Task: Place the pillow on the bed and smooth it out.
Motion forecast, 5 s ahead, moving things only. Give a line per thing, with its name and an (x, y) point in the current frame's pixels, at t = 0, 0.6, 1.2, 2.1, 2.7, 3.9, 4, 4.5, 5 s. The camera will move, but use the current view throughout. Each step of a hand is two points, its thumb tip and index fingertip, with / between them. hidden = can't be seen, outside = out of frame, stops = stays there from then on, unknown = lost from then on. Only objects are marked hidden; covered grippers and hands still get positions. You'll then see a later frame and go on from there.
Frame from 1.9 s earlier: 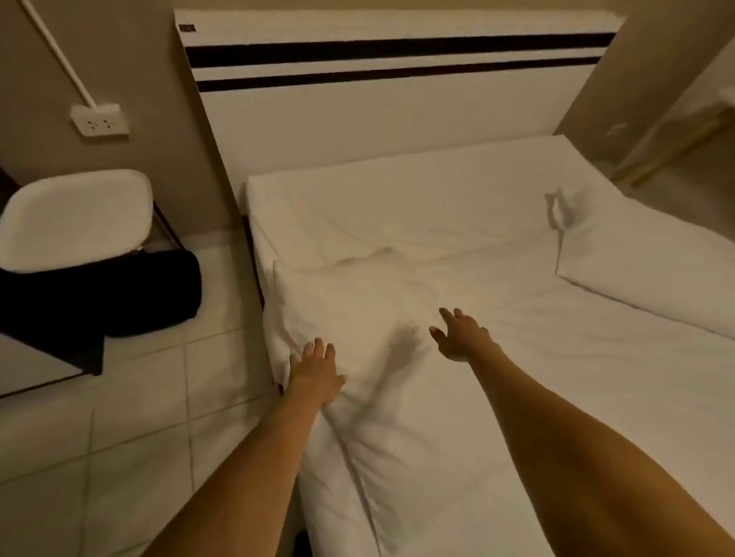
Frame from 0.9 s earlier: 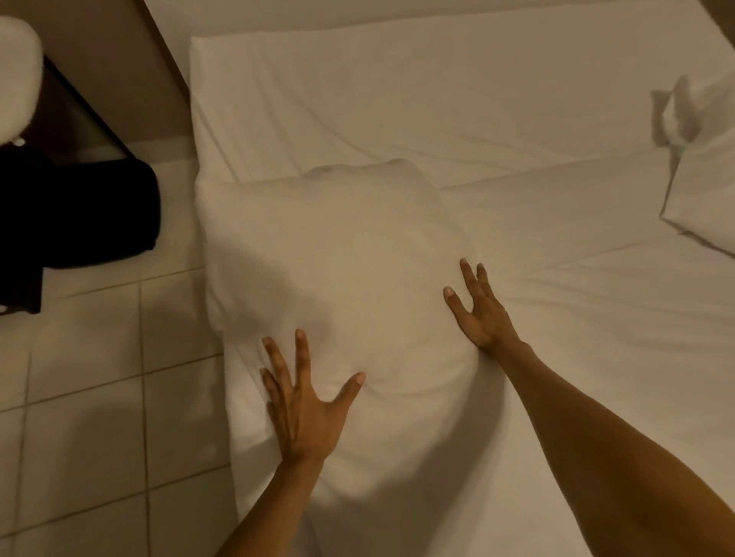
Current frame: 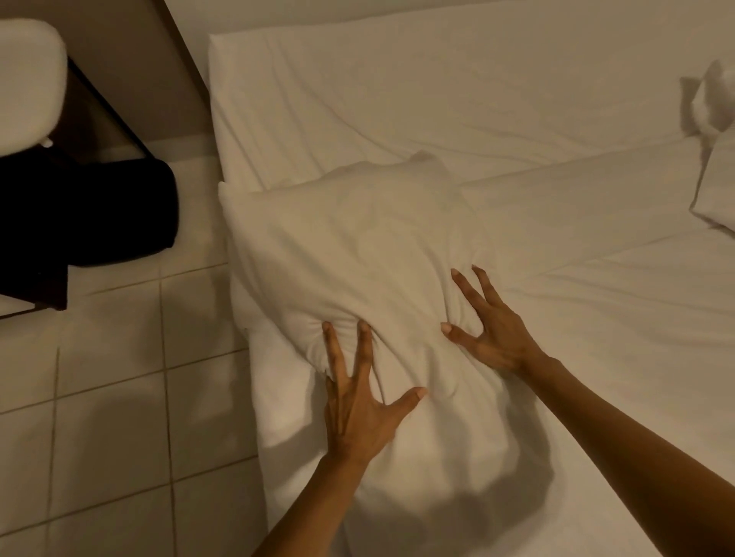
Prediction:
white pillow: (408, 368) (426, 369) outside outside (296, 35) (362, 91) (363, 88) (358, 90) (370, 93)
left hand: (427, 391)/(360, 322) (431, 347)/(356, 229) unknown
right hand: (441, 325)/(455, 268) (465, 271)/(491, 190) unknown

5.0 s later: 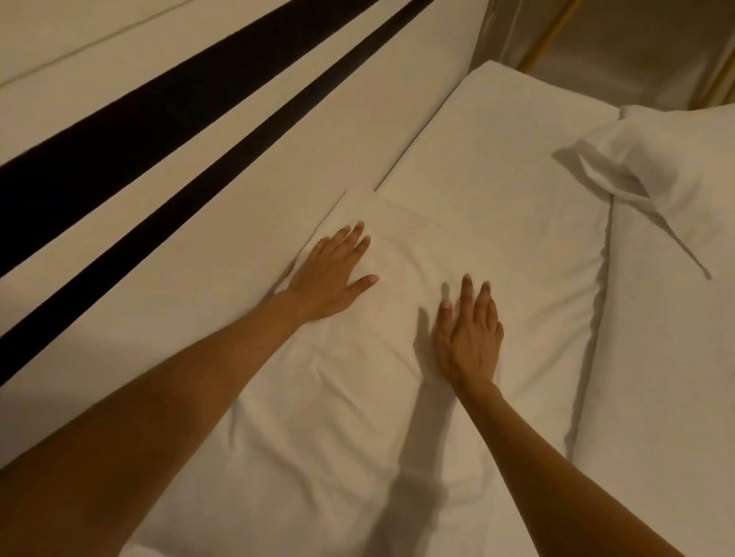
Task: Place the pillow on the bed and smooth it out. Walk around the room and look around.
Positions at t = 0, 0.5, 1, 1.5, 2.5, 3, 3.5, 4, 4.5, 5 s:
left hand: (377, 275)/(367, 233) (372, 246)/(363, 216) (351, 326)/(347, 286) (349, 392)/(343, 338) (255, 522)/(243, 449) (255, 548)/(205, 442) unknown
right hand: (450, 300)/(473, 276) (478, 287)/(494, 271) (429, 363)/(442, 334) (406, 425)/(430, 383) outside/(410, 531) (535, 525)/(548, 434) unknown

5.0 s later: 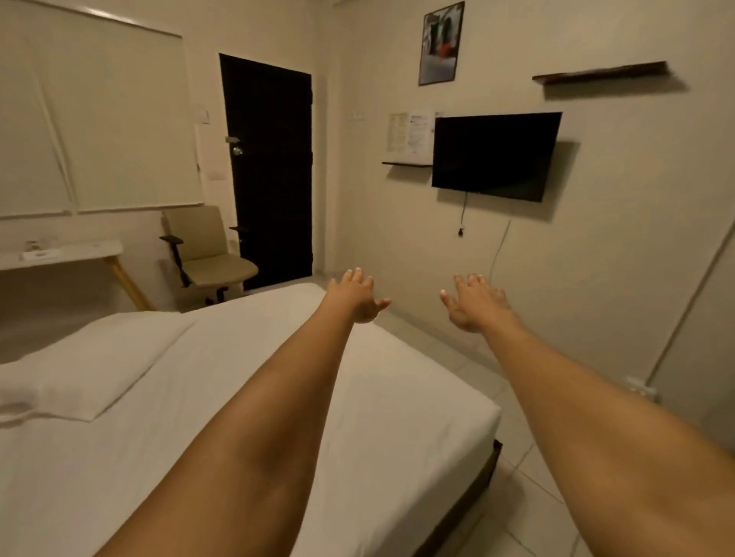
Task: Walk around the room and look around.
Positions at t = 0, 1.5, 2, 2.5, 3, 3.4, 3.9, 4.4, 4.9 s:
left hand: (387, 298)/(367, 272) (597, 248)/(583, 236) (582, 237)/(569, 228) (537, 219)/(525, 211) (487, 210)/(475, 203) (446, 212)/(434, 206) (401, 197)/(391, 192) (372, 194)/(362, 190) (346, 192)/(336, 188)
right hand: (443, 292)/(459, 275) (633, 250)/(645, 243) (607, 236)/(614, 230) (553, 218)/(555, 214) (501, 206)/(499, 202) (459, 205)/(456, 201) (414, 194)/(412, 191) (383, 191)/(381, 188) (355, 189)/(353, 186)

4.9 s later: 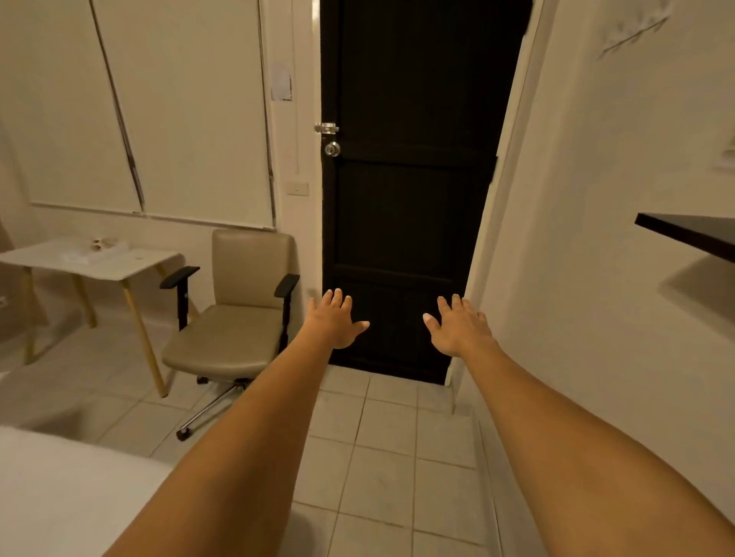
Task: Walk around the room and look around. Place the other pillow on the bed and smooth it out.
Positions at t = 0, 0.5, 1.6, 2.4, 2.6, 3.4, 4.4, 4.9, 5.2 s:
left hand: (366, 321)/(348, 290) (352, 256)/(342, 238) (218, 230)/(198, 221) (61, 230)/(27, 222) (30, 227)/outside outside outside outside outside
right hand: (427, 314)/(442, 294) (393, 256)/(406, 245) (255, 217)/(258, 211) (102, 212)/(100, 206) (69, 209)/(66, 202) outside outside outside outside

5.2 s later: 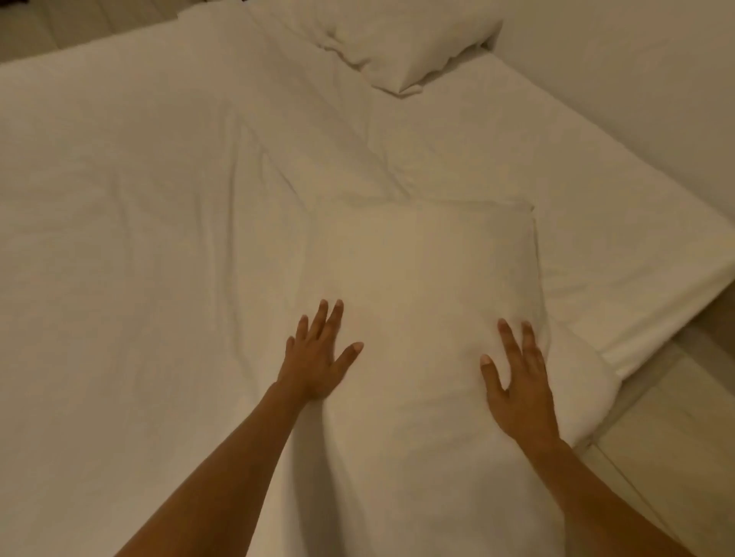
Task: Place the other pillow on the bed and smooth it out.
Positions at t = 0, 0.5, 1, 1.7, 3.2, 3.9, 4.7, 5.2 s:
white pillow: (431, 373) (431, 373) (419, 379) (414, 388) (673, 230) (644, 182) (530, 171) (514, 190)
left hand: (360, 342)/(338, 301) (340, 342)/(310, 298) (353, 355)/(321, 298) (363, 378)/(331, 308) outside outside (571, 98)/(505, 88) (552, 130)/(498, 111)
right hand: (483, 356)/(500, 321) (486, 359)/(515, 323) (455, 375)/(488, 319) (435, 393)/(470, 326) outside outside (584, 69)/(578, 39) (561, 99)/(563, 73)

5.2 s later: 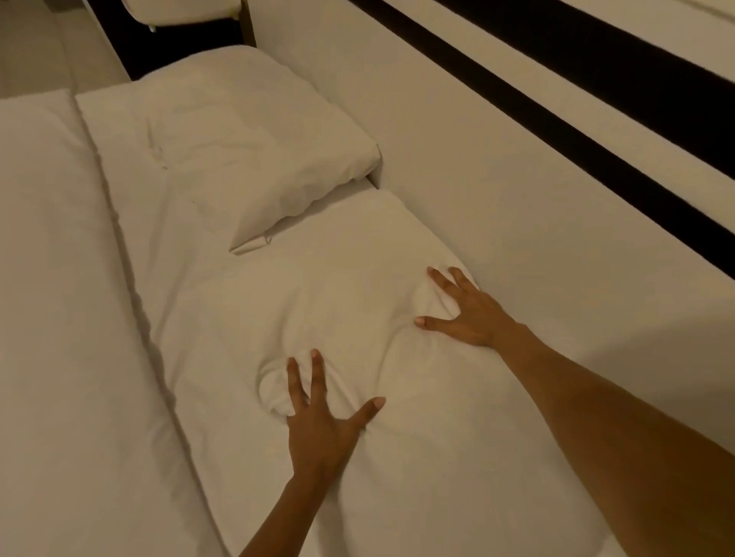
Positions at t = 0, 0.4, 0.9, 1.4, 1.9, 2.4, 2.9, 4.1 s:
left hand: (383, 401)/(313, 347) (376, 401)/(313, 348) (304, 276)/(269, 253) (279, 294)/(260, 271) (351, 352)/(323, 323) (303, 395)/(269, 371) (396, 509)/(359, 451) outside
right hand: (417, 322)/(432, 268) (422, 316)/(437, 268) (364, 211)/(359, 187) (400, 242)/(397, 225) (412, 300)/(406, 273) (498, 324)/(507, 296) (527, 420)/(525, 383) outside

